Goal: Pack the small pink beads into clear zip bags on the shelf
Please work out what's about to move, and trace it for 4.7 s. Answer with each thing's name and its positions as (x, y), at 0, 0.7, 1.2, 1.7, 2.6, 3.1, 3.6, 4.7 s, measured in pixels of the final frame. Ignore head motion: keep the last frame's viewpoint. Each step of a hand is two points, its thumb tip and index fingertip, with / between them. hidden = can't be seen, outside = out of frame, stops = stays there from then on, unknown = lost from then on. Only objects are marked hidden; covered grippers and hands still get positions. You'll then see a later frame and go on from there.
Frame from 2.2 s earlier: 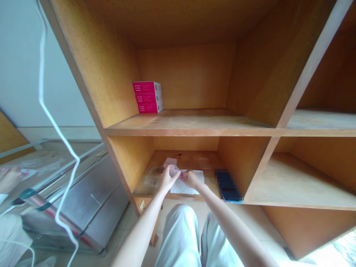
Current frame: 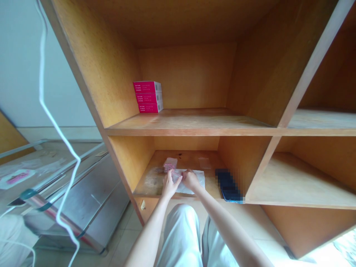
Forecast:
clear zip bag: (176, 177) (176, 177) (177, 177) (180, 178) (185, 182) (185, 181) stops
left hand: (180, 178)/(174, 170) (180, 178)/(175, 171) (183, 181)/(176, 170) (179, 168)/(179, 171) (183, 174)/(182, 176) (183, 172)/(182, 174) (185, 172)/(184, 174) (185, 173)/(181, 175)
right hand: (184, 177)/(183, 179) (178, 173)/(179, 178) (181, 177)/(182, 180) (184, 170)/(184, 167) (188, 173)/(188, 177) (189, 171)/(190, 176) (187, 172)/(187, 175) (188, 172)/(189, 177)

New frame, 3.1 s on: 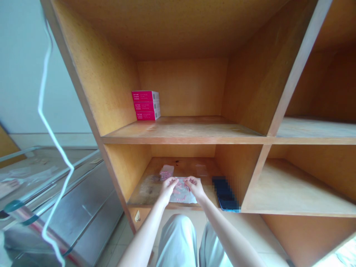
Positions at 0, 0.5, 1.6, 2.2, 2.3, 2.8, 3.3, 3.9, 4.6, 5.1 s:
clear zip bag: (181, 189) (181, 190) (180, 188) (180, 187) (180, 187) (181, 179) (178, 180) (167, 170) (170, 169) (168, 171)
left hand: (179, 180)/(178, 182) (181, 180)/(180, 182) (181, 181)/(177, 183) (181, 181)/(175, 184) (180, 182)/(175, 184) (176, 179)/(173, 177) (181, 189)/(177, 182) (169, 170)/(166, 167) (174, 170)/(167, 168) (169, 165)/(166, 162)
right hand: (185, 179)/(186, 184) (183, 180)/(183, 183) (184, 181)/(185, 186) (187, 182)/(183, 186) (187, 182)/(183, 186) (187, 176)/(182, 177) (184, 178)/(179, 182) (191, 184)/(189, 180) (192, 186)/(189, 181) (193, 187)/(190, 182)

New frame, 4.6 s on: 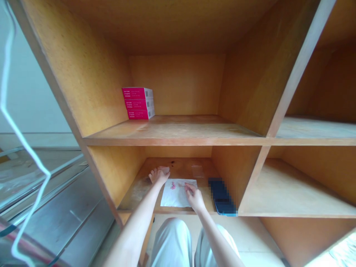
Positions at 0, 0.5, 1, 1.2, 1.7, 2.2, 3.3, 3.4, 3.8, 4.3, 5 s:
clear zip bag: (197, 171) (197, 171) (197, 171) (197, 171) (197, 171) (196, 163) (172, 181) (172, 187) (171, 192) stops
left hand: (169, 172)/(161, 169) (163, 167)/(160, 164) (158, 184)/(158, 185) (159, 184)/(158, 185) (160, 186)/(159, 186) (160, 185)/(160, 186) (166, 183)/(166, 184) (167, 186)/(169, 187) (173, 186)/(173, 190) (172, 189)/(173, 192) (170, 189)/(171, 191)
right hand: (187, 190)/(184, 184) (189, 190)/(185, 184) (191, 183)/(188, 178) (194, 176)/(196, 173) (198, 175)/(198, 176) (200, 166)/(199, 167) (178, 187)/(175, 182) (179, 184)/(176, 181) (175, 190)/(171, 188) (174, 193)/(170, 191) (177, 191)/(173, 195)

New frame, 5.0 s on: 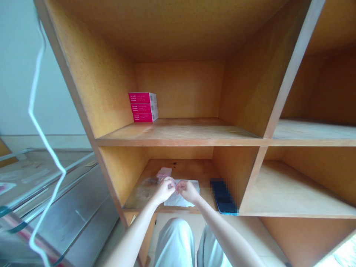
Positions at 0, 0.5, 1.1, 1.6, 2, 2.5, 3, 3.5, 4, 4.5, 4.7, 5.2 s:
clear zip bag: (175, 190) (174, 190) (173, 190) (172, 189) (173, 187) (174, 186) (174, 183) (175, 183) (173, 187) (169, 185) (170, 186) (168, 187)
left hand: (174, 188)/(174, 190) (172, 188)/(172, 190) (171, 187)/(171, 189) (171, 186)/(170, 189) (171, 182)/(171, 186) (173, 179)/(174, 184) (171, 179)/(171, 184) (174, 183)/(176, 184) (176, 195)/(177, 181) (171, 186)/(169, 178) (172, 186)/(168, 180) (170, 187)/(164, 180)
right hand: (180, 190)/(177, 194) (177, 190)/(178, 193) (176, 190)/(176, 194) (176, 189)/(173, 192) (176, 185)/(173, 188) (177, 182)/(174, 185) (179, 181)/(177, 180) (175, 184)/(175, 190) (174, 189)/(173, 191) (184, 185)/(181, 187) (182, 186)/(178, 190) (181, 187)/(177, 191)

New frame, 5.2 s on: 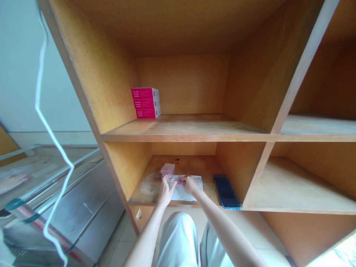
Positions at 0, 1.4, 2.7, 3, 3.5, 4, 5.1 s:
right hand: (184, 182)/(181, 186) (176, 179)/(174, 180) (179, 175)/(177, 176) (176, 174)/(176, 180) (183, 182)/(181, 184) (176, 175)/(175, 179) (176, 174)/(176, 179)

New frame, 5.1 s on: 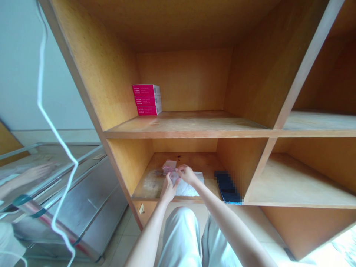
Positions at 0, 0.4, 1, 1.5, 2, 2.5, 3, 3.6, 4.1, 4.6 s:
right hand: (178, 170)/(178, 175) (181, 179)/(181, 181) (177, 169)/(175, 173) (182, 178)/(178, 180) (176, 170)/(175, 172) (183, 176)/(182, 179) (179, 170)/(177, 171) (183, 175)/(182, 177) (182, 173)/(180, 174) (182, 171)/(178, 171)

